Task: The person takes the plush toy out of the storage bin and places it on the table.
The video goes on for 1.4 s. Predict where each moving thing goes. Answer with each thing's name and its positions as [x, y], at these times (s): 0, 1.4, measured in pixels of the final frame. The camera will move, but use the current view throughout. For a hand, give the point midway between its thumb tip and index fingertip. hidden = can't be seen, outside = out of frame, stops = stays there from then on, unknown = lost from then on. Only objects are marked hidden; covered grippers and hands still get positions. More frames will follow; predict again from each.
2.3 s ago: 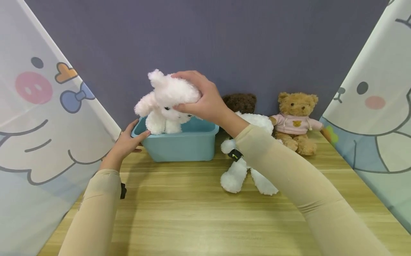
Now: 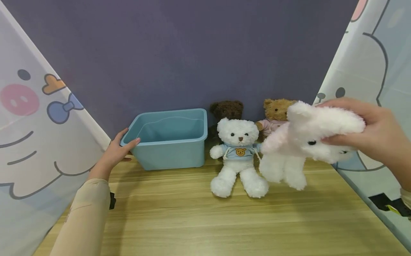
pale pink fluffy plush bear: [303, 142] [293, 162]
right hand: [327, 124] [288, 142]

